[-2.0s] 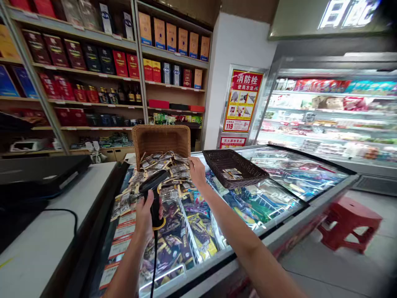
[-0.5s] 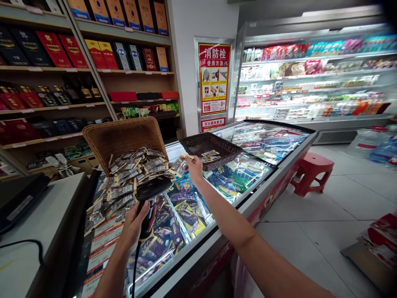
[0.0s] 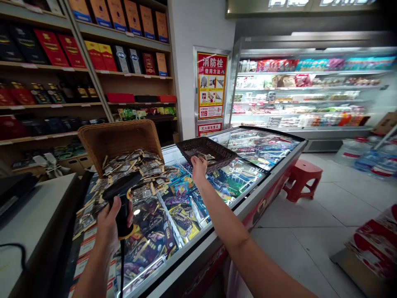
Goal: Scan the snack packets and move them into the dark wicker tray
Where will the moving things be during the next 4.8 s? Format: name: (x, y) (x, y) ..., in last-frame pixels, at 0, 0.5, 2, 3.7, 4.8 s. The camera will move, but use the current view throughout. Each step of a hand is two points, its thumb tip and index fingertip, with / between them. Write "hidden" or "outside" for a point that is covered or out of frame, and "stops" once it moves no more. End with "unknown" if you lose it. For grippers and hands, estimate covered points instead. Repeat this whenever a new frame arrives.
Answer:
black handheld barcode scanner: (122, 195) (98, 199) (142, 198) (104, 199) (148, 198)
left hand: (123, 196)/(127, 201) (95, 198)/(107, 204) (141, 201)/(142, 209) (101, 198)/(113, 204) (148, 201)/(148, 211)
right hand: (196, 156)/(200, 158) (151, 166)/(159, 167) (185, 160)/(188, 165) unknown

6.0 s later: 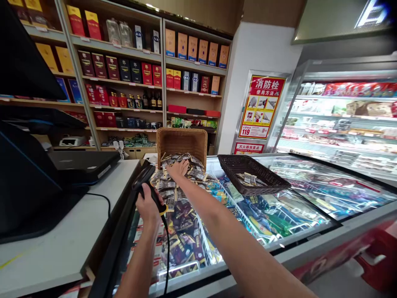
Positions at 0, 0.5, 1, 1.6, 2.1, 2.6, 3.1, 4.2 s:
black handheld barcode scanner: (146, 184) (167, 182) (200, 193) (200, 194) (184, 185) (146, 183) (153, 182) (196, 190)
small snack packet: hidden (206, 174) (220, 180) (222, 179) (238, 167) hidden hidden hidden
small snack packet: hidden hidden hidden hidden hidden hidden (191, 169) (220, 175)
left hand: (146, 181)/(152, 191) (167, 180)/(169, 188) (202, 195)/(196, 206) (201, 196)/(195, 206) (188, 186)/(183, 192) (143, 179)/(149, 189) (151, 180)/(157, 190) (198, 193)/(192, 203)
right hand: (166, 166)/(170, 168) (212, 165)/(210, 167) (227, 170)/(226, 174) (228, 170)/(228, 173) (244, 170)/(245, 171) (189, 170)/(193, 173) (197, 166)/(197, 168) (230, 172)/(230, 175)

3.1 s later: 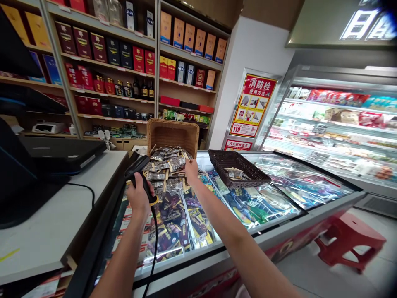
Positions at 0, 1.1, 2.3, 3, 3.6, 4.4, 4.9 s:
black handheld barcode scanner: (140, 173) (184, 182) (175, 177) (149, 173) (179, 181) (187, 184) (183, 183)
small snack packet: (180, 162) (208, 169) (236, 164) hidden hidden hidden hidden
small snack packet: hidden hidden hidden (188, 167) (213, 171) stops
left hand: (139, 170)/(144, 181) (185, 185)/(180, 194) (178, 178)/(174, 185) (149, 170)/(153, 179) (181, 181)/(178, 190) (188, 188)/(183, 195) (185, 185)/(181, 192)
right hand: (187, 159)/(187, 162) (218, 167)/(218, 169) (237, 169)/(238, 169) (192, 166)/(195, 171) (223, 167)/(223, 171) stops

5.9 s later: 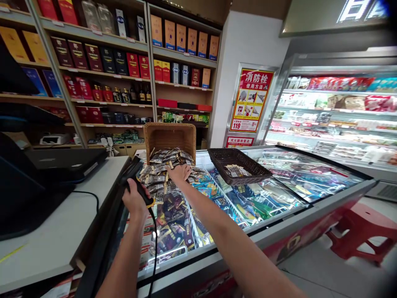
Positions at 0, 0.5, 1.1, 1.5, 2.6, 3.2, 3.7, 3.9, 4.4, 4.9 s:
black handheld barcode scanner: (133, 177) (145, 179) (181, 184) (182, 185) (178, 183) (121, 179) (122, 179) (128, 178) (178, 183) (186, 186)
small snack packet: hidden (182, 171) (210, 168) (209, 168) (218, 163) hidden hidden hidden hidden hidden
small snack packet: hidden hidden hidden hidden hidden hidden (148, 173) (151, 174) (206, 170) (210, 171)
left hand: (131, 176)/(138, 184) (143, 175)/(149, 184) (182, 187)/(178, 196) (183, 188)/(179, 199) (180, 186)/(177, 193) (118, 175)/(128, 183) (119, 179)/(130, 185) (126, 177)/(134, 184) (179, 185)/(176, 195) (188, 190)/(184, 199)
right hand: (167, 168)/(174, 171) (187, 168)/(189, 170) (220, 165)/(219, 168) (220, 164)/(219, 168) (227, 162)/(226, 166) (209, 166)/(209, 166) (151, 175)/(156, 167) (159, 172)/(158, 166) (213, 163)/(212, 168) (216, 164)/(216, 168)

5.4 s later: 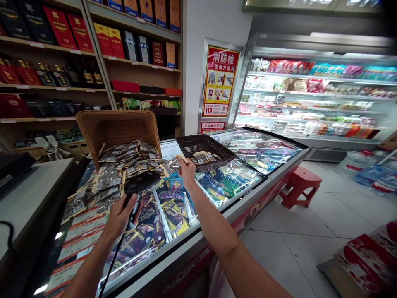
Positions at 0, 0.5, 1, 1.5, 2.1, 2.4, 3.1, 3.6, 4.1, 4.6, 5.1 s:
black handheld barcode scanner: (138, 190) (130, 189) (106, 190) (76, 192) (139, 192) (140, 191) (135, 188) (68, 189) (70, 193) (96, 188) (137, 190)
small snack packet: (171, 166) (196, 150) hidden hidden hidden hidden hidden hidden hidden hidden hidden
small snack packet: hidden hidden hidden (142, 166) (173, 165) (173, 165) (187, 153) hidden hidden hidden hidden
small snack packet: hidden hidden hidden hidden hidden hidden hidden hidden hidden (155, 168) (174, 168)
left hand: (139, 196)/(137, 205) (132, 193)/(129, 197) unknown
right hand: (179, 157)/(180, 161) (205, 151)/(205, 150) (140, 171)/(145, 170) (146, 168)/(151, 164) (180, 157)/(181, 159) (181, 157)/(181, 159) (195, 153)/(195, 154) (171, 163)/(172, 161) (122, 171)/(129, 172) (159, 159)/(163, 159) (181, 156)/(181, 161)

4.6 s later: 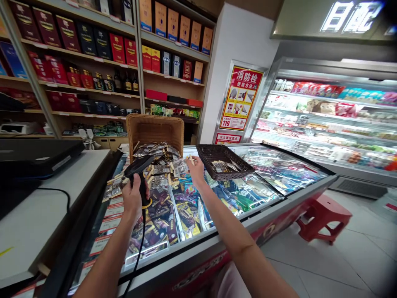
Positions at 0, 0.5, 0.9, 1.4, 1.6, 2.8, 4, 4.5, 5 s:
black handheld barcode scanner: (140, 174) (168, 182) (170, 184) (169, 183) (164, 181) (135, 176) (167, 182) (160, 179) (124, 175)
small snack packet: (181, 167) (196, 170) (197, 170) (196, 168) (207, 157) hidden hidden hidden hidden
small snack packet: hidden hidden hidden hidden hidden (174, 167) (194, 166) (215, 154) hidden
left hand: (140, 173)/(142, 181) (169, 185)/(166, 191) (171, 188)/(166, 197) (169, 187)/(165, 195) (165, 188)/(161, 191) (135, 172)/(140, 181) (169, 185)/(165, 193) (160, 181)/(159, 187) (121, 171)/(128, 181)
right hand: (185, 159)/(187, 160) (204, 160)/(203, 164) (205, 160)/(203, 164) (206, 159)/(204, 163) (216, 158)/(214, 159) (178, 164)/(179, 165) (204, 162)/(204, 160) (209, 159)/(212, 156) (175, 171)/(174, 169)

